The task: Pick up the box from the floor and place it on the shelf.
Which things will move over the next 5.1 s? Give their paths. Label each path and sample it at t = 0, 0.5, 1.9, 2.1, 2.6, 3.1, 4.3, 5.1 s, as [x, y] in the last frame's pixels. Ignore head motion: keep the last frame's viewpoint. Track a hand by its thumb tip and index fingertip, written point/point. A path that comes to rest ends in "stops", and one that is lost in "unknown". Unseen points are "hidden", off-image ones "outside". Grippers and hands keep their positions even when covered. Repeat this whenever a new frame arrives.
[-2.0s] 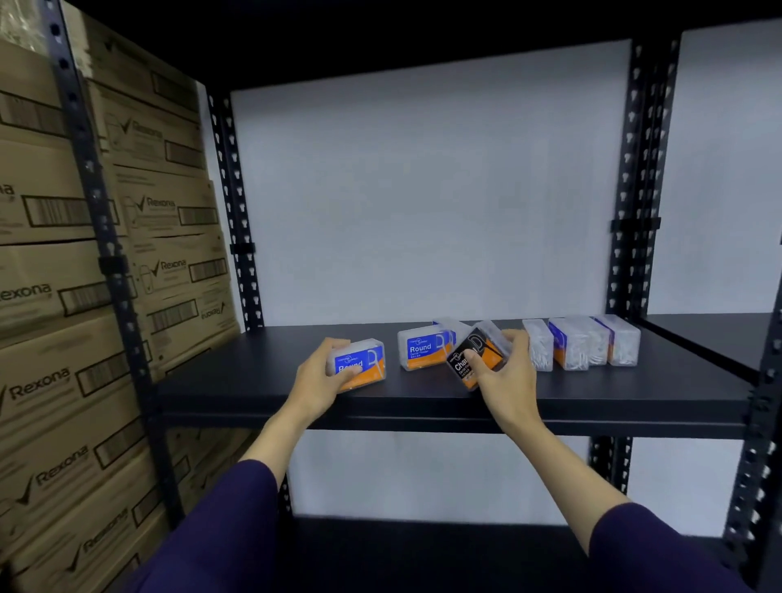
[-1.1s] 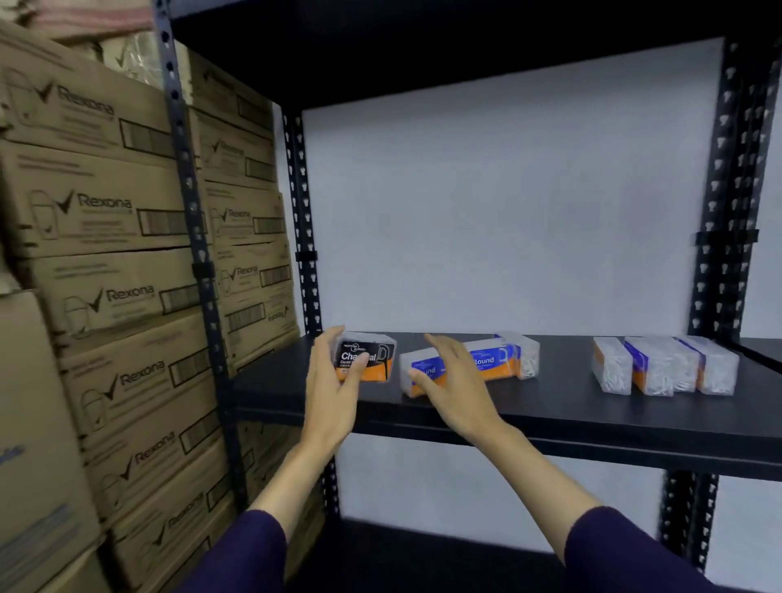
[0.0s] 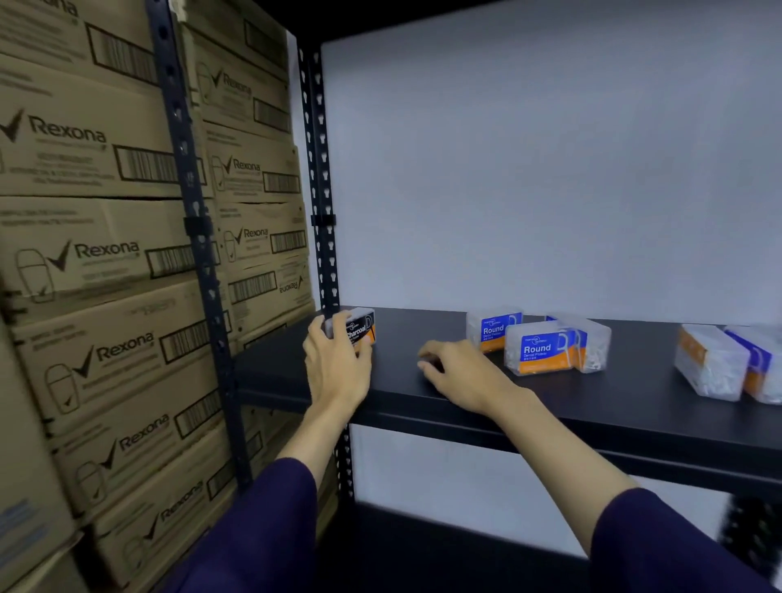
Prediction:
black Charcoal floss pick box: hidden outside outside outside outside outside [555, 379] [609, 396]
black Charcoal floss pick box: hidden outside outside outside outside outside [658, 377] [619, 372]
left hand: [366, 339]/[348, 317] [476, 463]/[473, 459] outside outside outside outside/[642, 533] [541, 383]/[535, 342] [617, 408]/[598, 334]
right hand: [420, 362]/[419, 361] [601, 505]/[579, 474] outside outside outside [761, 583]/outside [648, 384]/[665, 346] [654, 396]/[638, 405]

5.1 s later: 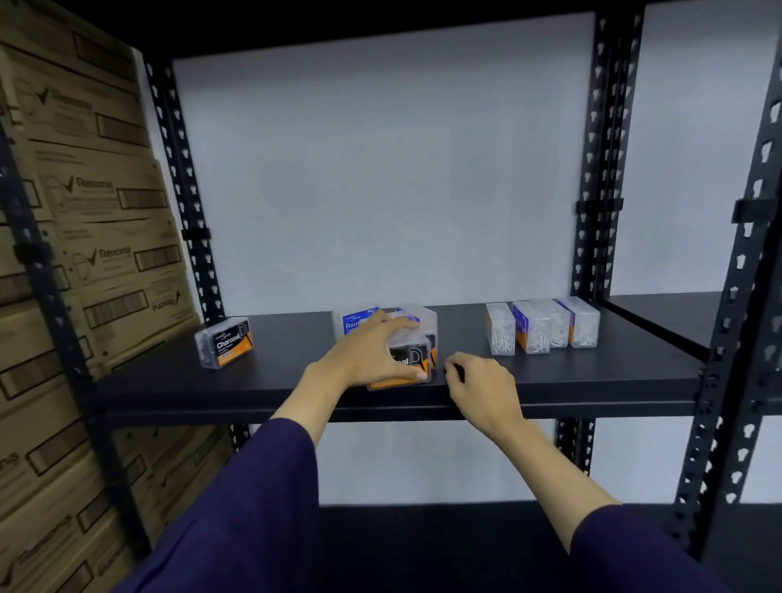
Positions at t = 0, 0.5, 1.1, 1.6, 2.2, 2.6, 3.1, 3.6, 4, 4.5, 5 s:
black Charcoal floss pick box: [401, 364] [268, 356] [229, 349] [234, 344] [235, 344] [240, 343] [232, 343] [231, 334] stops
black Charcoal floss pick box: [418, 346] [284, 337] [279, 336] [280, 336] [277, 330] stops
left hand: [425, 373]/[418, 319] [284, 371]/[268, 322] [229, 358]/[211, 330] [230, 357]/[192, 325] [228, 356]/[193, 326] [226, 352]/[190, 317] [235, 354]/[202, 331] [373, 466]/[375, 446] outside outside outside
right hand: [454, 360]/[448, 368] [307, 366]/[309, 330] [280, 349]/[281, 322] [266, 331]/[307, 327] [285, 341]/[288, 316] [275, 342]/[290, 321] [292, 366]/[294, 364] [452, 499]/[442, 472] outside outside outside

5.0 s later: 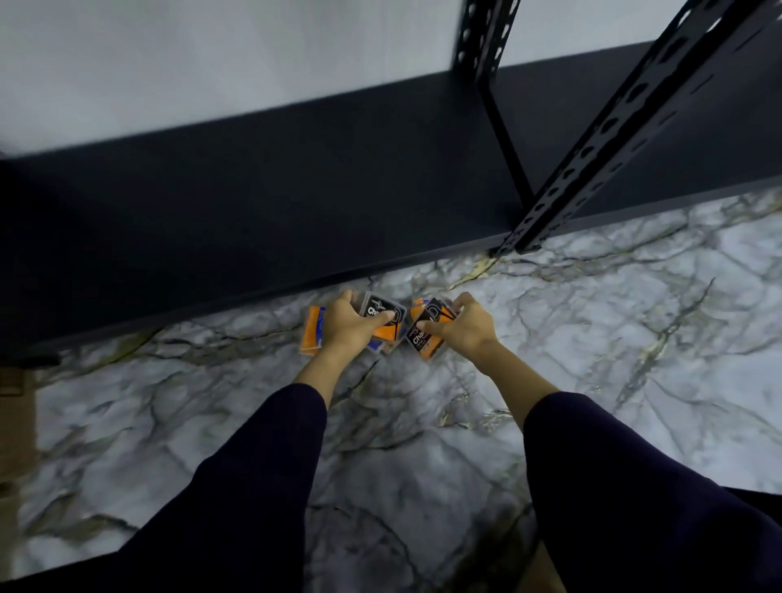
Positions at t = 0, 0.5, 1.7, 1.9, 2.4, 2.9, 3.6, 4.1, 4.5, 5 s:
black Charcoal floss pick box: [382, 318] [172, 280] hidden hidden hidden hidden hidden hidden hidden hidden
black Charcoal floss pick box: [430, 328] [318, 282] hidden hidden hidden hidden hidden hidden hidden hidden
black Charcoal floss pick box: hidden [435, 356] [435, 356] [435, 356] [435, 356] [435, 356] [435, 356] [435, 356] [435, 356] [428, 329]
left hand: [394, 314]/[366, 306] [202, 249]/[154, 235] unknown
right hand: [419, 324]/[447, 311] [294, 261]/[322, 201] unknown

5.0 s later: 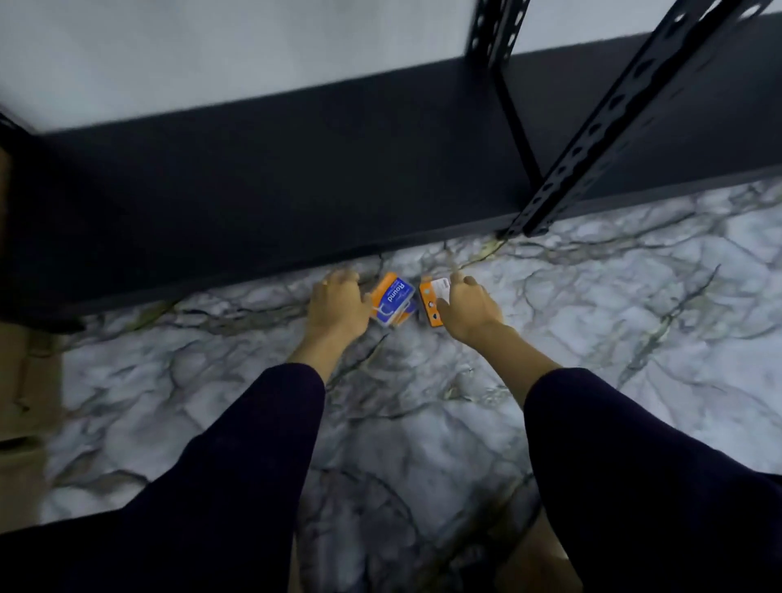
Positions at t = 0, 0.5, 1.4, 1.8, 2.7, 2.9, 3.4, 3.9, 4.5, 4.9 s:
blue Round floss pick box: [327, 310] [327, 298] [291, 204] hidden hidden hidden hidden hidden hidden hidden
black Charcoal floss pick box: [436, 301] [436, 295] [428, 194] hidden hidden hidden hidden hidden hidden hidden
left hand: [366, 290]/[354, 284] [332, 306]/[308, 288] [281, 206]/[265, 168] unknown
right hand: [440, 294]/[455, 279] [415, 313]/[453, 295] [415, 214]/[452, 194] unknown

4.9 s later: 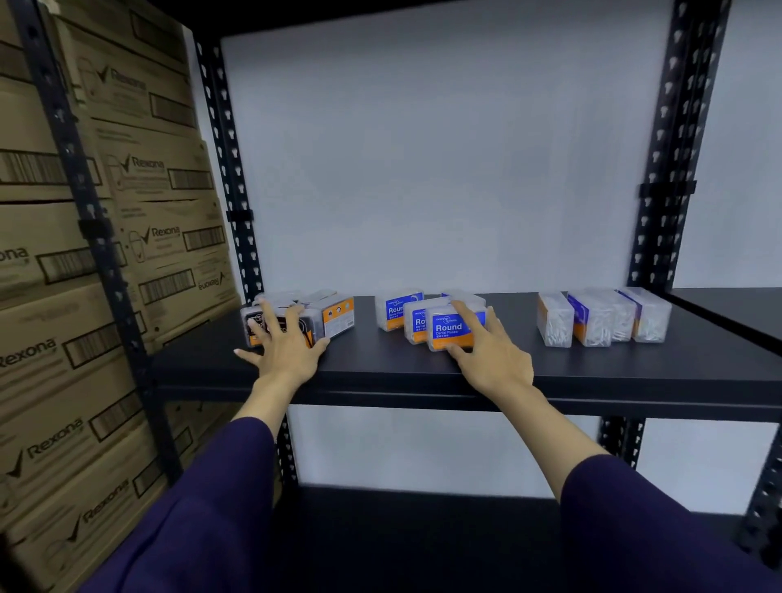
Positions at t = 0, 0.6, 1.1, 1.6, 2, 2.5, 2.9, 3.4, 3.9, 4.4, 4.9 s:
blue Round floss pick box: outside outside outside outside outside outside outside [520, 552] [461, 362] [457, 335] [444, 330]
purple Smooth floss pick box: outside outside outside outside outside outside outside [602, 562] [599, 371] [573, 343] [598, 333]
left hand: [326, 339]/[300, 307] [397, 355]/[396, 356] [569, 585]/[562, 575] outside outside outside outside [536, 564]/[515, 498] [483, 352]/[427, 332] [465, 324]/[444, 299] [456, 347]/[438, 310]
right hand: [449, 338]/[459, 295] [524, 377]/[524, 356] outside/[643, 583] outside outside outside outside [579, 560]/[606, 542] [575, 373]/[601, 354] [577, 338]/[579, 313] [575, 335]/[574, 304]

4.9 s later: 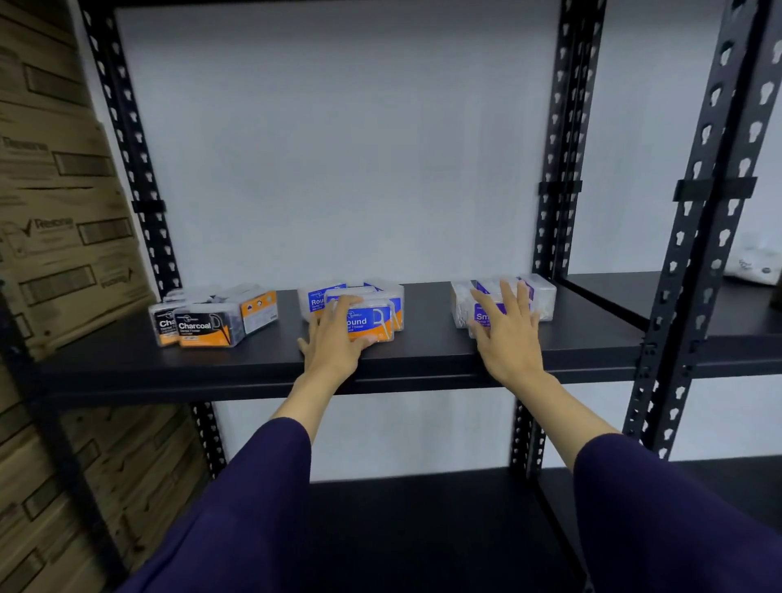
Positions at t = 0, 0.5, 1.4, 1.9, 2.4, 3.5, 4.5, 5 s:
purple Smooth floss pick box: outside outside outside outside outside [429, 509] [443, 326] [448, 313]
blue Round floss pick box: outside outside outside outside outside [471, 519] [500, 329] [505, 327]
left hand: [374, 334]/[357, 300] [367, 327]/[340, 297] [419, 531]/[414, 516] outside outside [438, 521]/[418, 512] [464, 345]/[446, 317] [456, 325]/[448, 301]
right hand: [477, 318]/[477, 290] [500, 330]/[489, 306] [466, 543]/[465, 523] outside outside [472, 514]/[490, 493] [523, 323]/[517, 302] [497, 320]/[519, 306]

